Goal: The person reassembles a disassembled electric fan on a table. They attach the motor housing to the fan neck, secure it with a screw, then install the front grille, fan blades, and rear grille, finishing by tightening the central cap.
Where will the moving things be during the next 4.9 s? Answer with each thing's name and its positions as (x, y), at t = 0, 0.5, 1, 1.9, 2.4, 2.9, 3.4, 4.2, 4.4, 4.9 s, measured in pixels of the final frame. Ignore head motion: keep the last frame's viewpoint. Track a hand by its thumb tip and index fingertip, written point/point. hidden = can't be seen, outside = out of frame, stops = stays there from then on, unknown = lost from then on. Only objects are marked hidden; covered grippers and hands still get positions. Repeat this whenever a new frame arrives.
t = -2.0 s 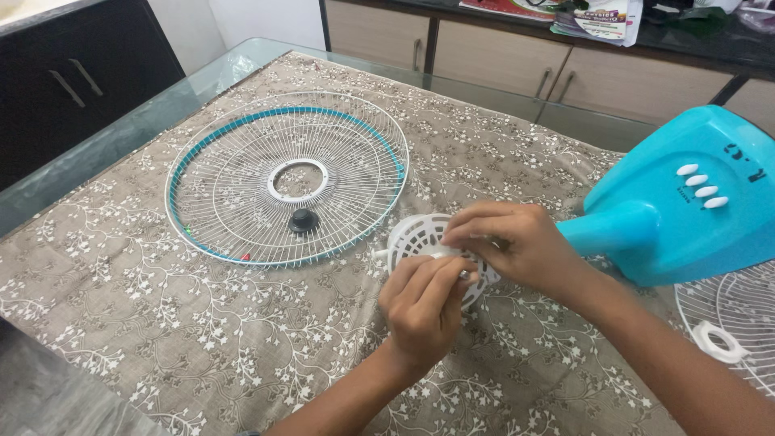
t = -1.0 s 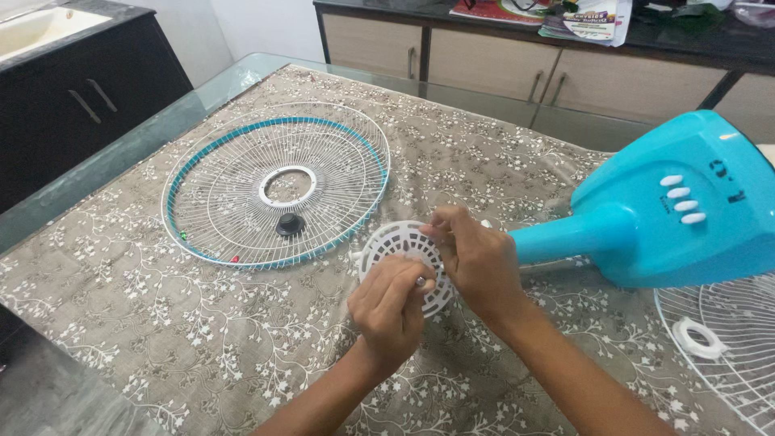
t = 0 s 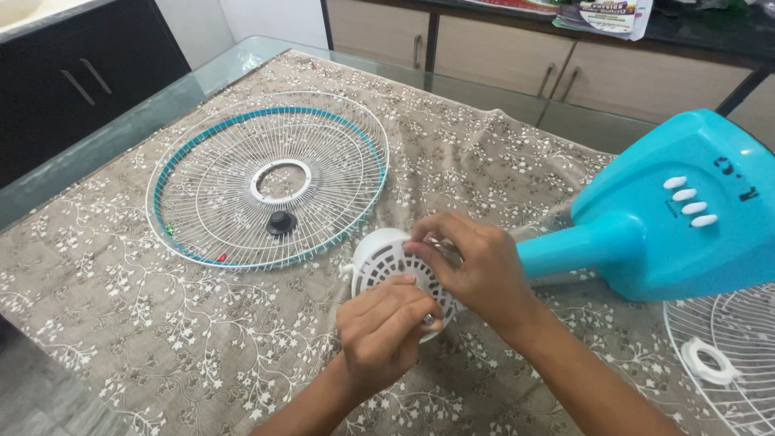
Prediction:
right hand: (405, 251)/(417, 239) (425, 273)/(419, 257) (421, 265)/(428, 251) (421, 270)/(425, 256) (428, 271)/(417, 251) (426, 272)/(413, 263) (430, 274)/(407, 262) (423, 276)/(418, 255) (426, 265)/(414, 250) (426, 266)/(419, 247)

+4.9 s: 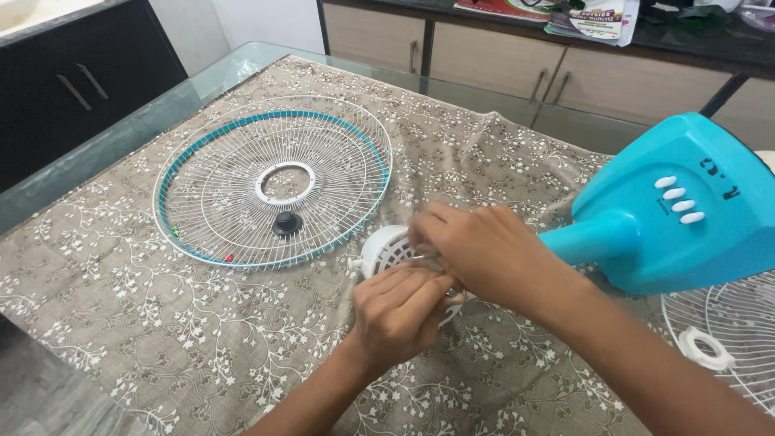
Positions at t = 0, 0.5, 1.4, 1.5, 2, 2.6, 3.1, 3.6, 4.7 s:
left hand: (461, 291)/(448, 282) (459, 294)/(446, 284) (462, 294)/(449, 285) (462, 292)/(448, 283) (465, 294)/(449, 283) (463, 292)/(449, 284) (444, 210)/(443, 212) (444, 165)/(453, 178) (391, 335)/(394, 323)
right hand: (438, 260)/(431, 241) (435, 267)/(421, 251) (425, 260)/(423, 243) (431, 255)/(424, 243) (429, 251)/(425, 241) (431, 264)/(426, 246) (527, 281)/(526, 269) (499, 340)/(500, 328) (451, 329)/(462, 307)

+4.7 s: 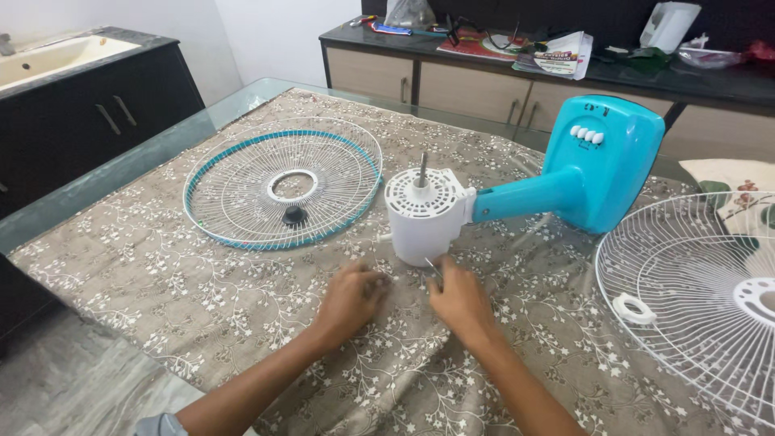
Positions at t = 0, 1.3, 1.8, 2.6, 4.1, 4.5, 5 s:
all-white wire fan grille: (745, 300) (745, 300) outside (734, 174) (425, 187) (431, 193) (428, 196)
white plastic ring nut: (633, 309) (620, 298) (669, 295) outside (566, 180) (583, 211) (578, 183)
green-handled screwdriver: (436, 274) hidden (521, 310) stops
left hand: (383, 287)/(385, 279) (584, 301)/(579, 297) (623, 305)/(618, 283) (508, 163)/(497, 112) (304, 225)/(314, 221) (354, 269)/(338, 264) (271, 210)/(313, 218)
right hand: (431, 280)/(440, 265) (625, 316)/(613, 274) (668, 308)/(679, 287) outside (574, 128)/(543, 155) (576, 164)/(558, 180) (568, 143)/(544, 152)

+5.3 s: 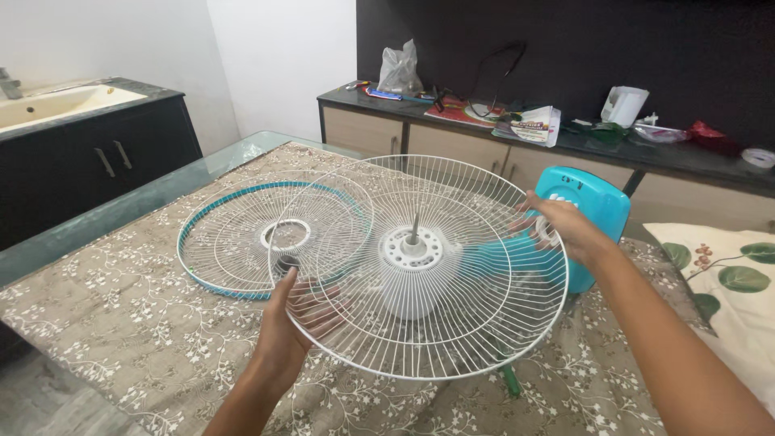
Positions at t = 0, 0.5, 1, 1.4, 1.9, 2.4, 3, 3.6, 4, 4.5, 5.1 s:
white plastic ring nut: (545, 230) (537, 218) (485, 189) (424, 212) (411, 239) (410, 240) (412, 238) stops
left hand: (293, 272)/(311, 286) (302, 276)/(303, 293) (252, 272)/(308, 292) (276, 245)/(326, 241) (273, 253)/(330, 233) (277, 250)/(334, 234) stops
right hand: (528, 193)/(516, 210) (516, 189)/(511, 203) (482, 208)/(479, 174) (425, 233)/(394, 207) (421, 252)/(389, 236) (417, 251)/(386, 238) (420, 254)/(395, 237) (415, 252)/(406, 222) (429, 248)/(397, 236) (428, 251)/(403, 235) (416, 254)/(431, 234)

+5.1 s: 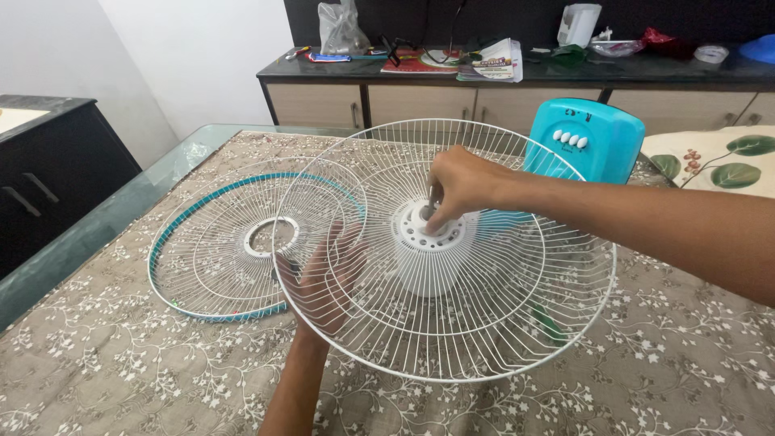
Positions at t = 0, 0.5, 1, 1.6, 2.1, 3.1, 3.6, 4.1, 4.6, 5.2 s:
right hand: (434, 232)/(444, 207) (433, 238)/(431, 204) (451, 230)/(405, 224) (442, 234)/(417, 207) (446, 233)/(407, 215) (451, 228)/(405, 227) (447, 231)/(403, 218) (435, 236)/(418, 203) (438, 236)/(411, 201) (423, 240)/(437, 210)

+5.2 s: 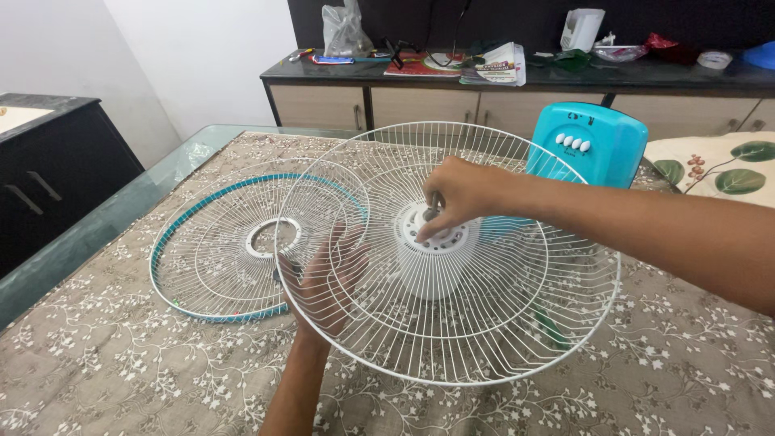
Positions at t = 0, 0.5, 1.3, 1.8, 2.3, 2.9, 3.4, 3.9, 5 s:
right hand: (426, 242)/(440, 212) (443, 237)/(414, 220) (444, 236)/(419, 220) (417, 219)/(440, 203) (429, 237)/(435, 212) (449, 235)/(420, 221) (427, 238)/(437, 213) (417, 208)/(431, 206) (421, 229)/(428, 202)

